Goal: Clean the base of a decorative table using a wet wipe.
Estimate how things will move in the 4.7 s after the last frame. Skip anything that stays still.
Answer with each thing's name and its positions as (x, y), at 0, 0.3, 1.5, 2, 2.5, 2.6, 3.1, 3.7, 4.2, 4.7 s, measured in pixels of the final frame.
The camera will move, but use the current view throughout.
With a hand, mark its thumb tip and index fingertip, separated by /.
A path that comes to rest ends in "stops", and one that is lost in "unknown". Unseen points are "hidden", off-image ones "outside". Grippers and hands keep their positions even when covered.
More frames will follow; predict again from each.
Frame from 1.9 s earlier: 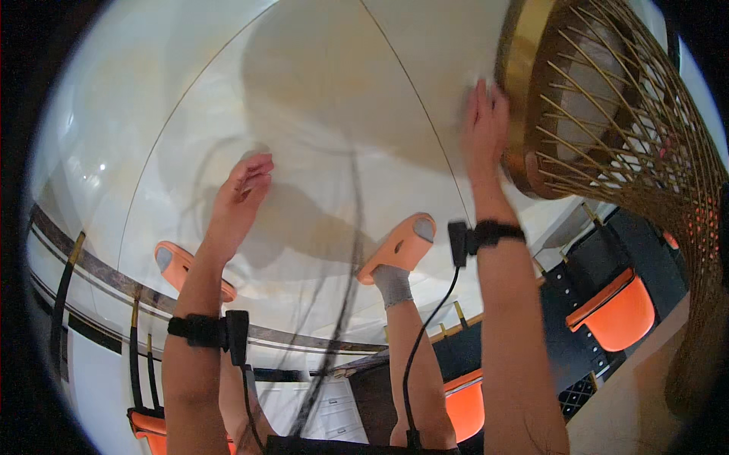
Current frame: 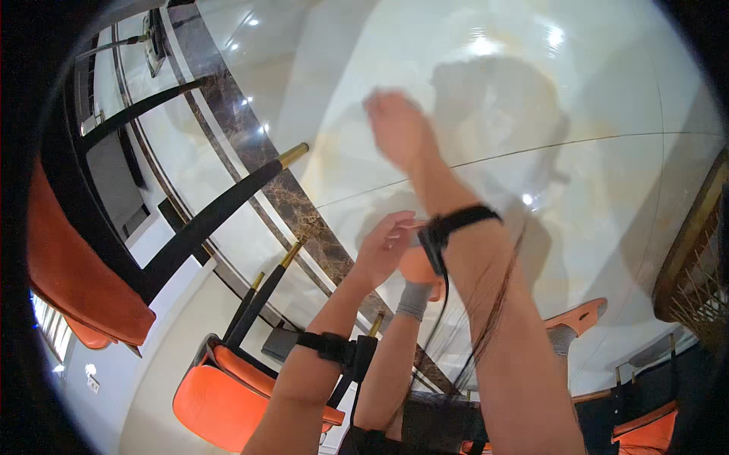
white wet wipe: (374, 96) (460, 209) (524, 222) outside (490, 214) (550, 225) hidden hidden outside outside
left hand: (408, 232)/(412, 216) (411, 248)/(413, 234) (435, 241)/(436, 226) (420, 210)/(423, 195) (419, 250)/(422, 231) (446, 260)/(451, 241) outside unknown
right hand: (379, 116)/(377, 107) (466, 216)/(463, 213) (527, 230)/(525, 217) outside (493, 227)/(489, 219) (550, 229)/(547, 225) unknown

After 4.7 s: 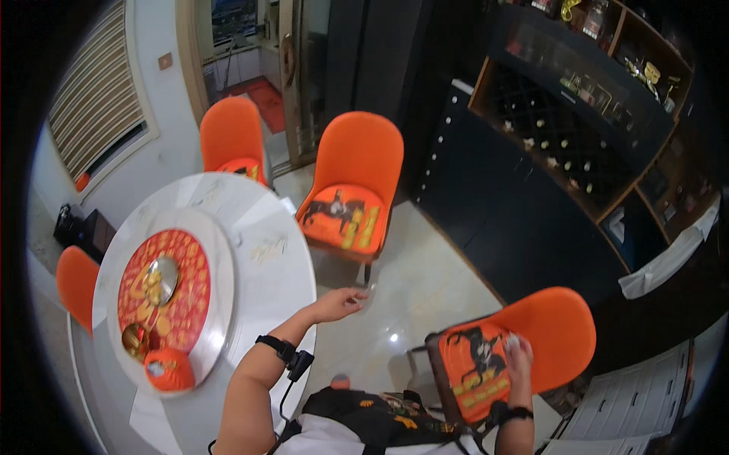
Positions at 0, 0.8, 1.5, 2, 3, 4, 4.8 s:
white wet wipe: (513, 341) (494, 199) (415, 130) (380, 149) (368, 173) (298, 123) (238, 105)
orange dining chair with horse cushion: (351, 188) (351, 188) (345, 178) (354, 176) (366, 247) (292, 149) hidden
orange dining chair with horse cushion: (233, 141) (233, 141) (233, 141) (233, 141) (233, 141) (233, 141) (227, 118)
left hand: (360, 303)/(365, 292) (390, 156)/(389, 153) (378, 133)/(373, 134) (398, 147)/(393, 147) (432, 264)/(418, 264) (269, 126)/(267, 124) (230, 126)/(228, 130)
right hand: (513, 337)/(515, 331) (494, 200)/(494, 194) (416, 132)/(410, 128) (383, 149)/(375, 152) (370, 173)/(365, 179) (297, 121)/(292, 124) (238, 104)/(234, 107)

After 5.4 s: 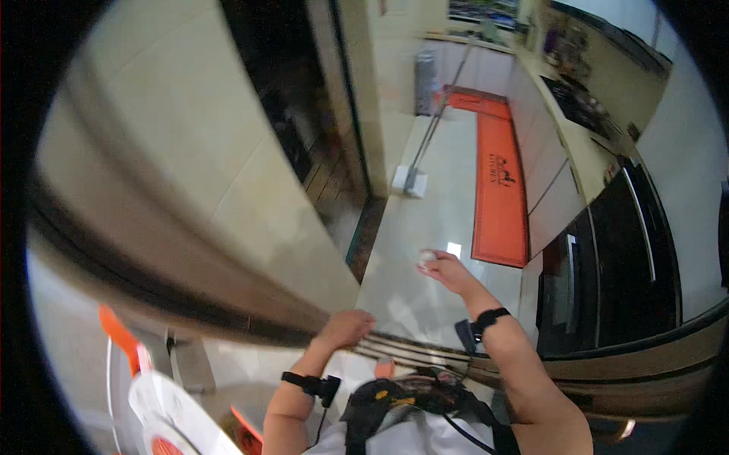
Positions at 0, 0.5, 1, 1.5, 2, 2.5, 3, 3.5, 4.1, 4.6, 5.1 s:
white wet wipe: (427, 258) (539, 273) (543, 156) (540, 116) (492, 79) (442, 53) hidden hidden hidden hidden hidden
left hand: (372, 324)/(372, 320) (426, 224)/(425, 224) (459, 163)/(456, 166) (487, 113)/(487, 115) (451, 108)/(448, 111) (439, 92)/(436, 95) (487, 99)/(485, 104) (536, 123)/(535, 129) (544, 159)/(541, 166) (530, 247)/(525, 254) (461, 331)/(456, 337)
right hand: (428, 261)/(423, 250) (538, 269)/(537, 266) (544, 156)/(543, 154) (539, 116)/(538, 116) (492, 78)/(490, 78) (442, 52)/(439, 52) (434, 68)/(436, 69) (486, 96)/(481, 103) (516, 160)/(516, 166) (417, 173)/(414, 177) (371, 286)/(368, 289)

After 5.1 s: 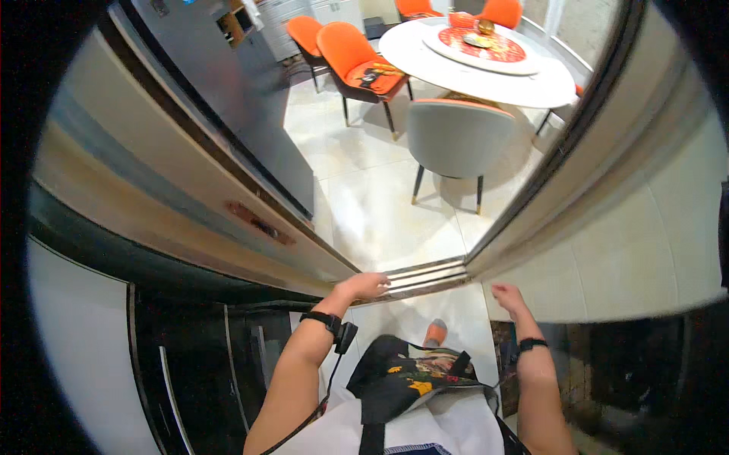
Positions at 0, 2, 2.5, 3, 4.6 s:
left hand: (387, 283)/(389, 278) (302, 96)/(303, 98) (273, 82)/(273, 85) (275, 60)/(277, 62) (313, 26)/(319, 27)

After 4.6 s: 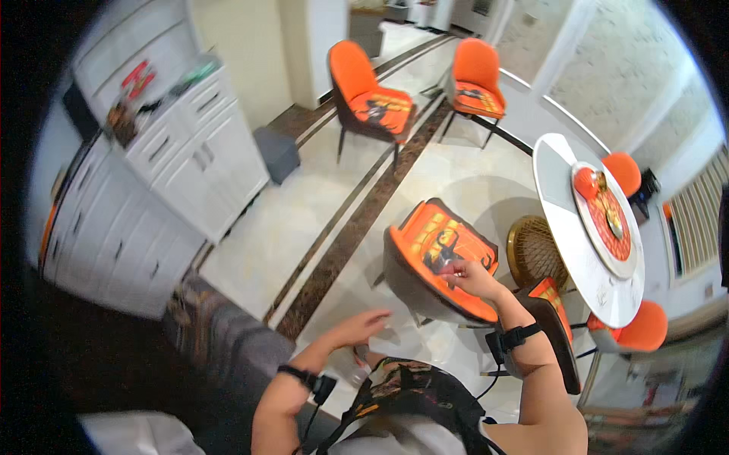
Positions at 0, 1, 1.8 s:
left hand: (385, 322)/(392, 311) (286, 146)/(291, 146) (340, 59)/(329, 58)
right hand: (447, 275)/(446, 269) (440, 216)/(443, 218) (453, 159)/(455, 162)

